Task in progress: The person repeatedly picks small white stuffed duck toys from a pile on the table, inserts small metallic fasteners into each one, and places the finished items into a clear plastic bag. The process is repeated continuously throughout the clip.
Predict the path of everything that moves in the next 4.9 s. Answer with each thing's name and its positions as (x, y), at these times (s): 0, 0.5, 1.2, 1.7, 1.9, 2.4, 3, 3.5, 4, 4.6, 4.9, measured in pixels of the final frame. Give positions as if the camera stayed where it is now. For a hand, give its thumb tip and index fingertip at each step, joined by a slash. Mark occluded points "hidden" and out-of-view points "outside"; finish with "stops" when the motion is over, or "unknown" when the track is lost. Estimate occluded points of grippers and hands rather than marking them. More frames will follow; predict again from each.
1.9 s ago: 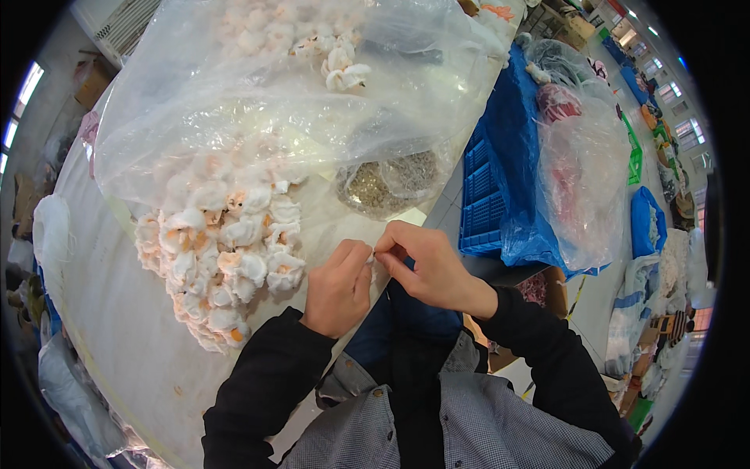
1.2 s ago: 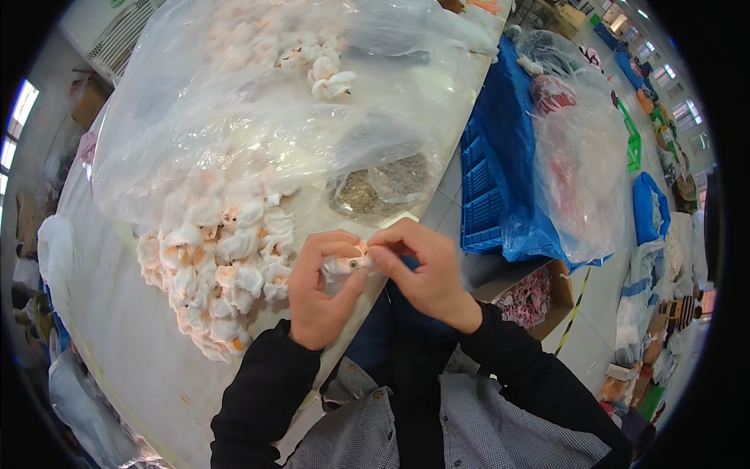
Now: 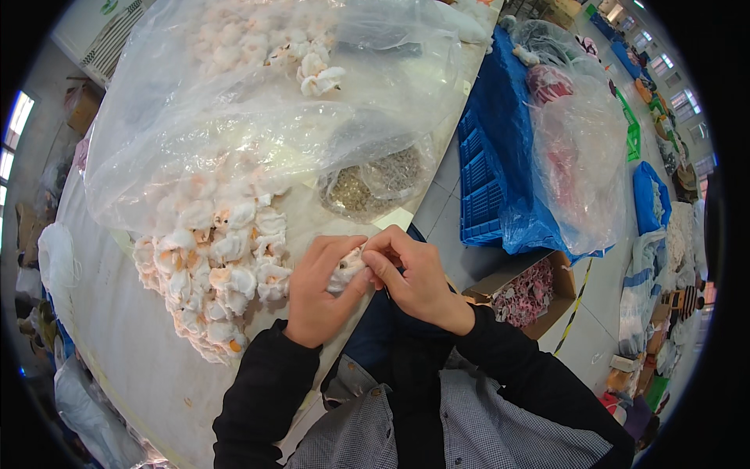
small white stuffed duck toy: (348, 270) (354, 277) (345, 279) (346, 271) (349, 265) (351, 269) (349, 273) (349, 274) (352, 280) (359, 279) (364, 268)
left hand: (362, 269)/(356, 242) (355, 277)/(359, 260) (355, 277)/(353, 267) (346, 272)/(345, 260) (348, 264)/(346, 252) (347, 266)/(347, 256) (348, 270)/(348, 257) (349, 271)/(349, 259) (353, 276)/(354, 260) (358, 278)/(358, 260) (362, 277)/(358, 258)
right hand: (365, 257)/(369, 256) (364, 263)/(369, 258) (361, 270)/(368, 265) (357, 177)/(357, 169) (356, 175)/(356, 167) (359, 242)/(355, 242) (364, 251)/(358, 247) (363, 261)/(363, 253) (368, 266)/(367, 261) (365, 269)/(366, 262) (371, 263)/(368, 255)

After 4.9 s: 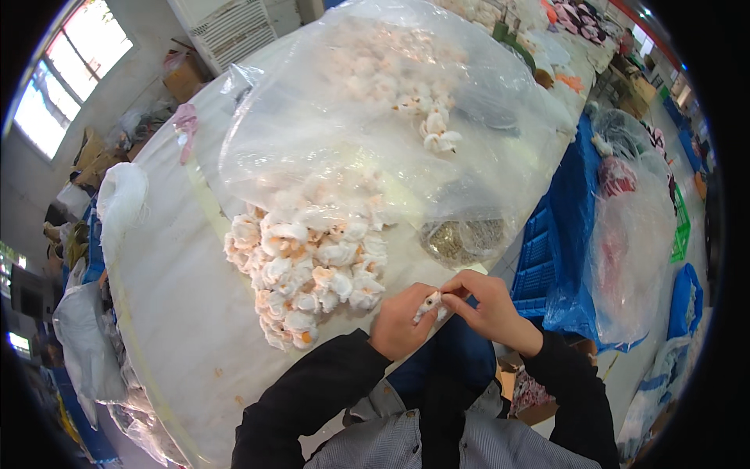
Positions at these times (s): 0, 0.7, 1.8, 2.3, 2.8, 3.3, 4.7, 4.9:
small white stuffed duck toy: (430, 306) (410, 115) stops
small white stuffed duck toy: (285, 237) (282, 235) (443, 300) (439, 315) (444, 322) (436, 314) (428, 302) (429, 303)
left hand: (434, 310)/(437, 294) (281, 241)/(276, 227) (429, 308)/(436, 289) (429, 313)/(438, 300) (433, 323)/(440, 306) (447, 315)/(444, 294) (428, 296)/(428, 295) (428, 296)/(429, 294)
right hand: (446, 300)/(445, 293) (436, 243)/(435, 229) (453, 317)/(457, 298) (450, 325)/(453, 312) (454, 304)/(448, 305) (442, 302)/(446, 295) (445, 239)/(441, 232) (444, 259)/(445, 252)

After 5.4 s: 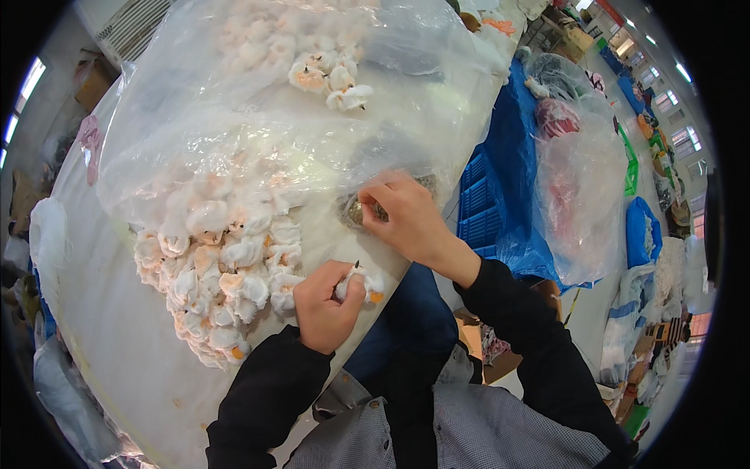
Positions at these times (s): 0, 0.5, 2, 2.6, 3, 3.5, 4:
small white stuffed duck toy: (361, 286) (365, 286) (379, 315) (371, 304) (371, 304) (357, 300) (331, 314)
small metal washer: hidden hidden hidden (375, 283) (377, 285) (357, 277) hidden
left hand: (358, 276)/(358, 275) (365, 279)/(364, 275) (377, 314)/(380, 302) (369, 298)/(374, 285) (373, 300)/(374, 286) (349, 296)/(354, 285) (319, 312)/(328, 297)
right hand: (369, 209)/(367, 200) (365, 216)/(366, 207) (365, 271)/(364, 260) (382, 282)/(386, 276) (386, 285)/(388, 280) (382, 287)/(381, 268) (364, 294)/(365, 283)

